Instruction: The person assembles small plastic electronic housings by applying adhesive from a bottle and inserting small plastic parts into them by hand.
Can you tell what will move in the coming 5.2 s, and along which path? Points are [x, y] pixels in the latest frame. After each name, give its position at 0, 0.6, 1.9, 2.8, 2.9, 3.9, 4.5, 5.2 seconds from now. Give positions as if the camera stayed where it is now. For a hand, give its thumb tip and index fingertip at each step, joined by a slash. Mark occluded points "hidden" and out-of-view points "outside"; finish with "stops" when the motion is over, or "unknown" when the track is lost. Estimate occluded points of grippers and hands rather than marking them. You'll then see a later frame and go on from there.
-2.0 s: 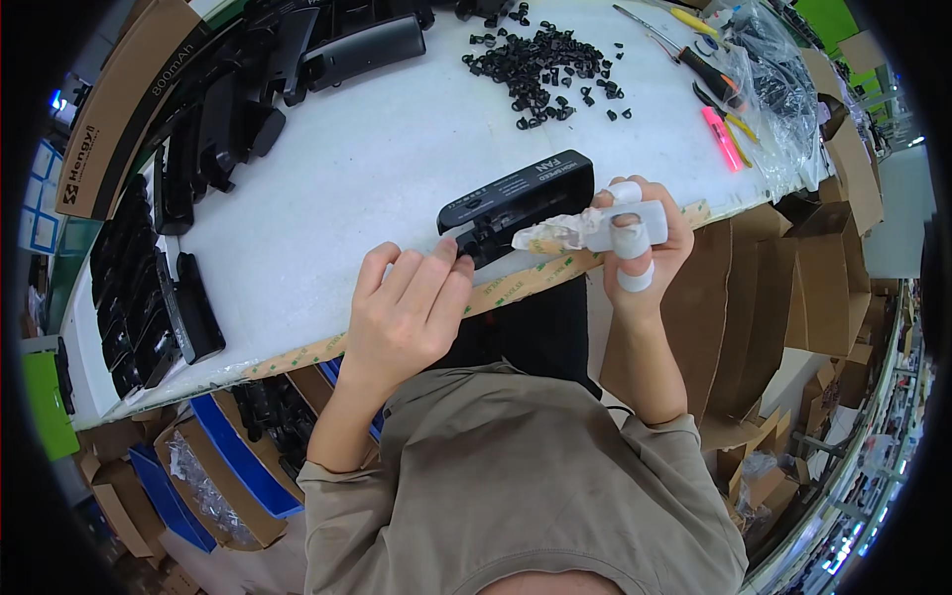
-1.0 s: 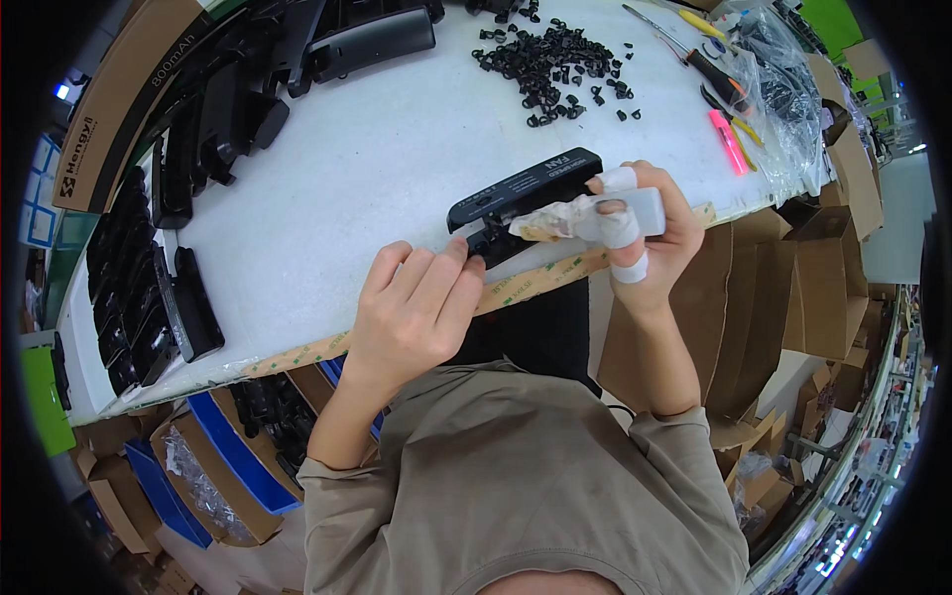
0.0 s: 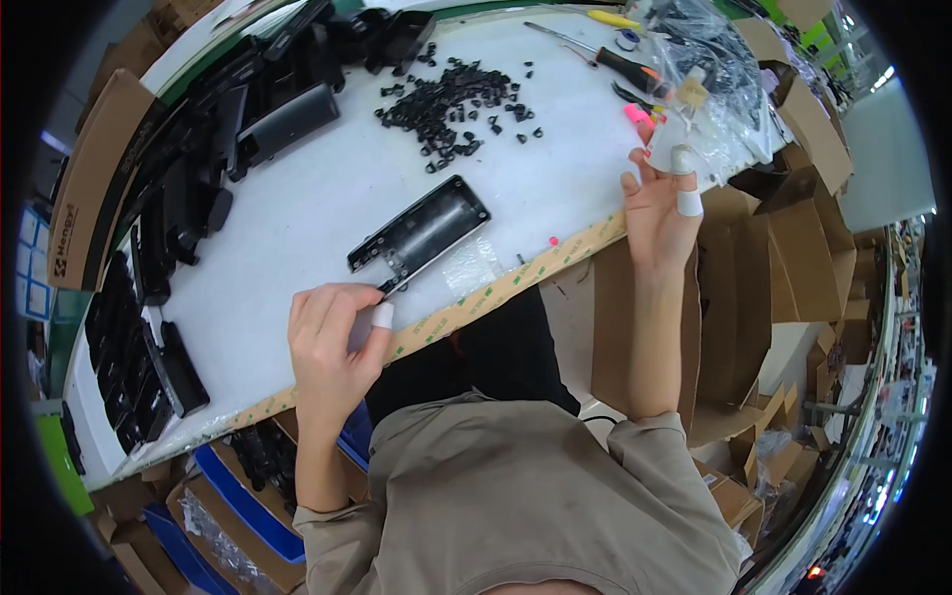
small white glue bottle: [674, 131] [668, 95] [615, 128] stops
black plastic fan housing: [424, 234] [399, 239] [400, 240] [309, 313] [305, 332] [185, 368] stops
black plastic fan housing: [289, 123] [289, 123] [289, 123] [289, 123] [289, 123] [289, 123] [289, 123] [337, 146]
left hand: [375, 312]/[371, 302] [355, 281]/[350, 272] [353, 283]/[353, 272] [244, 327]/[259, 321] [238, 339]/[255, 334] [132, 276]/[146, 260] [180, 191]/[151, 181] [245, 213]/[212, 183]
right hand: [693, 162]/[665, 124] [679, 136]/[655, 99] [597, 146]/[621, 117] [623, 160]/[683, 122] [625, 179]/[675, 145] [187, 375]/[214, 387] [207, 220]/[219, 188] [262, 245]/[258, 167]

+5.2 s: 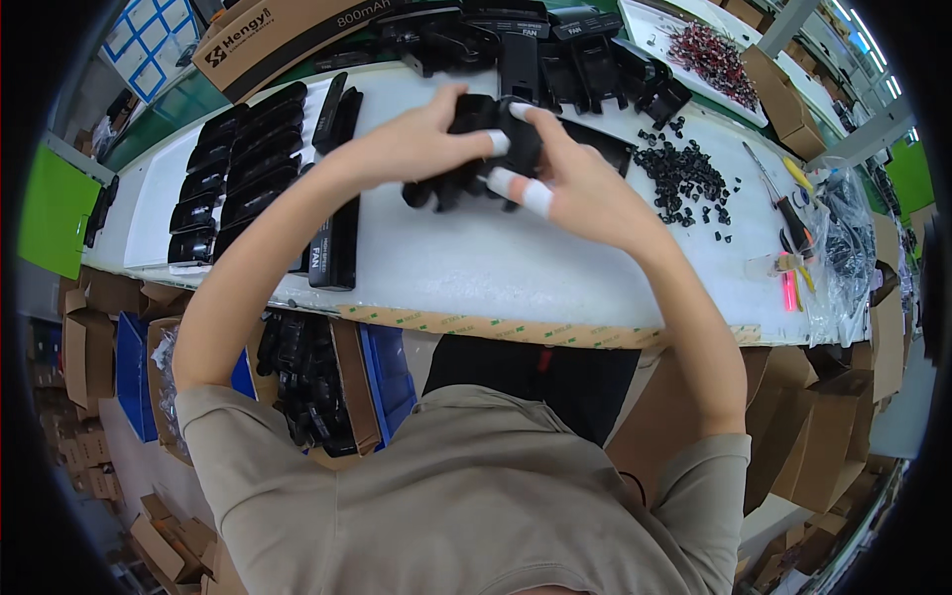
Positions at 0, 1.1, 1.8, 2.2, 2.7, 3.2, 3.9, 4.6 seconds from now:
black plastic fan housing: [592, 149] [626, 272] [611, 271] [608, 275] [608, 279] [608, 279] [609, 280] [608, 267]
black plastic fan housing: [464, 156] [503, 202] stops
black plastic fan housing: [434, 181] [442, 213] [422, 232] stops
black plastic fan housing: [498, 137] [548, 178] stops
black plastic fan housing: [521, 141] [597, 153] stops
small black plastic clip: hidden hidden hidden hidden hidden [687, 222] [689, 237] [686, 249]
left hand: [502, 145]/[456, 96] [442, 250]/[450, 175] [602, 304]/[623, 241] [594, 322]/[622, 243] [595, 315]/[627, 251] [594, 316]/[627, 252] [595, 315]/[629, 250] [590, 291]/[635, 260]
right hand: [502, 182]/[522, 116] [672, 254]/[664, 248] [708, 245]/[709, 227] [696, 238]/[700, 221] [689, 229]/[695, 213] [699, 237]/[705, 220] [688, 253]/[693, 235] [694, 265]/[703, 247]

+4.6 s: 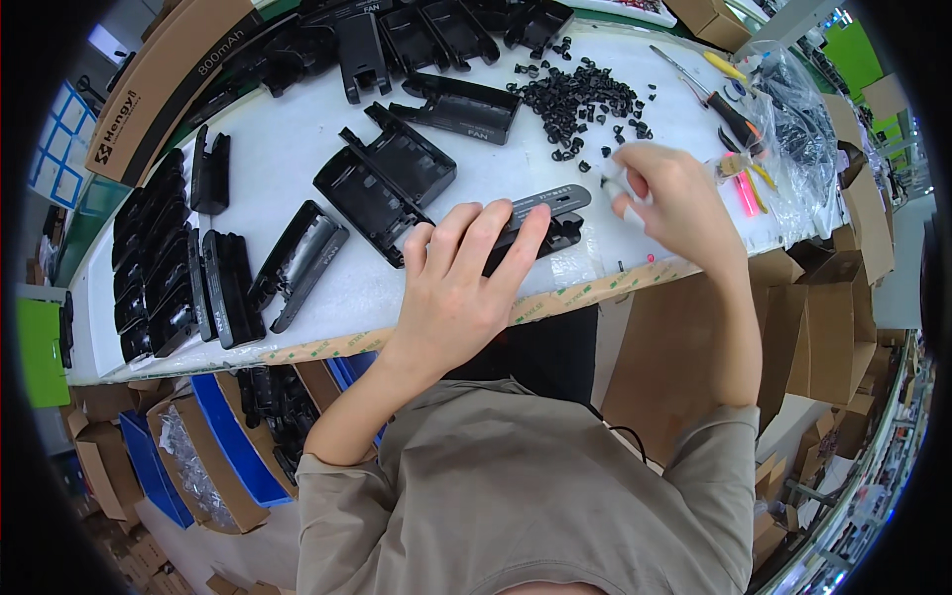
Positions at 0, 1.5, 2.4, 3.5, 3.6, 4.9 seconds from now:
small white glue bottle: [724, 167] [724, 167] [724, 167] [738, 201] [734, 208] [656, 230]
small black plastic clip: [607, 180] [639, 238] [563, 230] hidden hidden hidden
right hand: [620, 196]/[626, 173] [646, 252]/[656, 238] [578, 256]/[588, 238] [736, 209]/[733, 186] [747, 223]/[733, 197] [634, 225]/[633, 219]

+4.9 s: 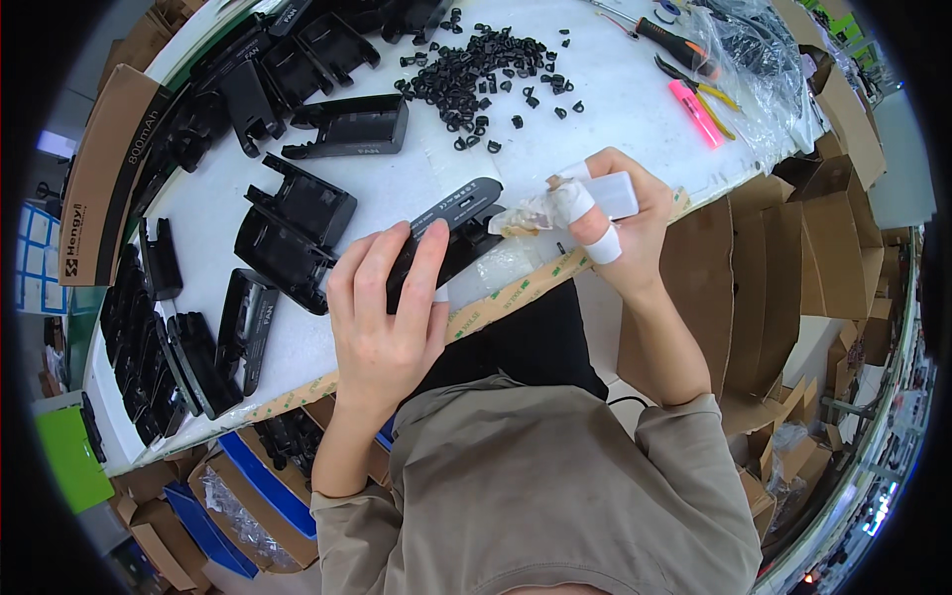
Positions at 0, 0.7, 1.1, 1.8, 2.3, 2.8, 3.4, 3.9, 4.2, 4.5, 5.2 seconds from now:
small white glue bottle: [577, 204] [671, 85] [660, 82] [663, 76] [663, 76] [663, 76] [663, 76] [663, 76] [663, 76] [663, 76] [733, 169]
black plastic fan housing: [439, 238] [485, 226] [488, 226] [489, 221] [487, 222] [491, 223] [494, 229] [502, 232] [507, 235] [503, 242] [510, 236]
small black plastic clip: hidden hidden hidden [562, 106] [547, 116] [558, 147] [493, 260] [461, 280] [467, 284] hidden hidden
left hand: [418, 292]/[441, 228] [555, 338]/[511, 234] [447, 281]/[427, 242] [438, 292]/[429, 278] [436, 289]/[426, 282] [440, 293]/[431, 285] [446, 302]/[442, 294] [448, 309]/[442, 303] [448, 316]/[444, 298] [448, 307]/[441, 299] [456, 302]/[451, 295]
right hand: [560, 199]/[565, 189] [662, 106]/[666, 71] [644, 108]/[661, 79] [572, 117]/[573, 106] [561, 144]/[558, 138] [562, 163]/[573, 148] [525, 281]/[523, 247] [496, 306]/[489, 279] [510, 320]/[495, 290] [645, 204]/[650, 189] [772, 185]/[729, 167]

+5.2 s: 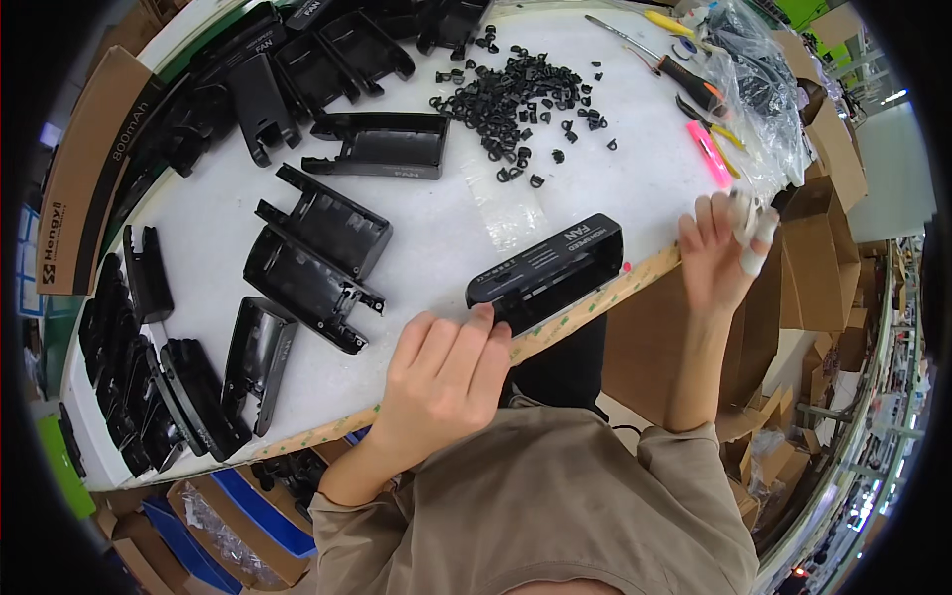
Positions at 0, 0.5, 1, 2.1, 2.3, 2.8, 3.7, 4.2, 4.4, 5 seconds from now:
small white glue bottle: [748, 217] [653, 299] [621, 305] [718, 211] [730, 177] [691, 122] [687, 130] stops
black plastic fan housing: [546, 272] [544, 272] [546, 272] [539, 264] [532, 253] [519, 242] [522, 245] [554, 247] [554, 265] [512, 186]
black plastic fan housing: [308, 286] [308, 286] [308, 286] [308, 286] [308, 286] [308, 286] [302, 280] [326, 276] [370, 283] [362, 333]
left hand: [490, 337]/[488, 330] [489, 338]/[490, 333] [495, 337]/[492, 343] [486, 336]/[489, 326] [479, 328]/[481, 307] [502, 335]/[494, 324] [367, 337]/[326, 298] [385, 345]/[380, 310] [431, 343]/[427, 317] [404, 360]/[396, 334]
right hand: [777, 230]/[741, 211] [660, 279]/[646, 263] [592, 300]/[610, 275] [756, 222]/[721, 196] [750, 189]/[723, 158] [680, 135]/[691, 112] [577, 264]/[558, 242] [569, 279]/[577, 248] [570, 291]/[569, 248] [535, 245]/[540, 172]

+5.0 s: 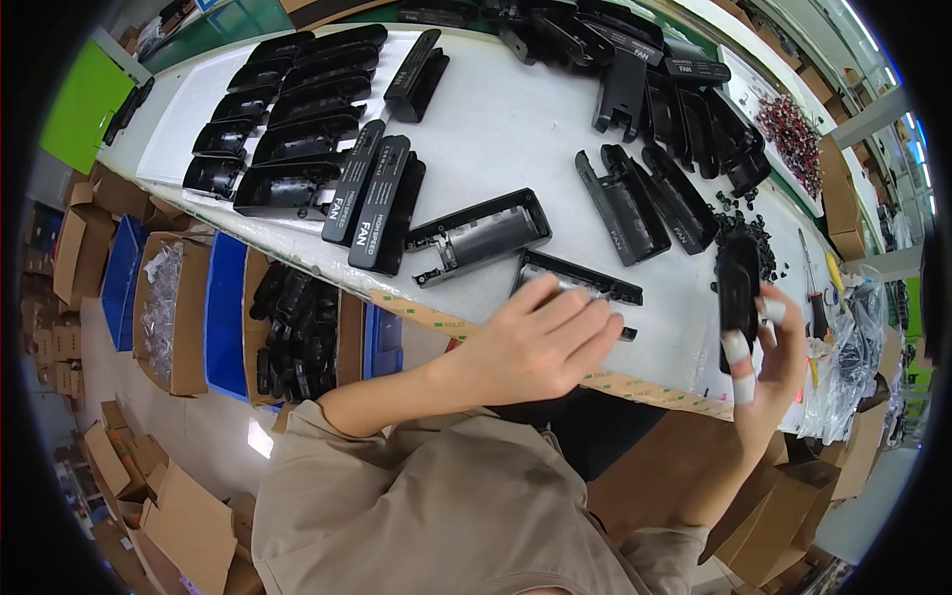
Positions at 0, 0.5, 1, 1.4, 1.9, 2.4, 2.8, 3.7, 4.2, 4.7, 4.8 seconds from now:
small white glue bottle: [812, 347] [812, 347] [812, 347] [812, 347] [812, 347] [812, 347] [812, 347] [812, 347] [808, 362] [767, 369] [764, 362]
black plastic fan housing: [739, 297] [517, 134] [517, 146] stops
black plastic fan housing: [577, 293] [570, 296] [583, 302] [604, 317] [620, 311] [622, 312] [625, 318] [664, 324] stops
small black plastic clip: hidden hidden hidden [710, 285] [696, 281] [690, 274] [674, 327] hidden hidden hidden hidden
left hand: [585, 336]/[611, 315] [532, 327]/[528, 260] [559, 349]/[583, 296] [572, 355]/[632, 294] [609, 338]/[647, 279] [607, 340]/[647, 281] [593, 343]/[649, 289] [636, 343]/[686, 310] [627, 353]/[689, 320] [619, 350]/[683, 325] [624, 352]/[679, 328]
right hand: [727, 337]/[756, 304] [507, 153]/[521, 122] [691, 252]/[707, 221] [728, 312]/[730, 292] [707, 303]/[709, 283] [704, 290]/[709, 273] [676, 350]/[688, 329] [801, 390]/[813, 384] [799, 364]/[812, 359] [775, 371]/[757, 356] [764, 352]/[748, 351]

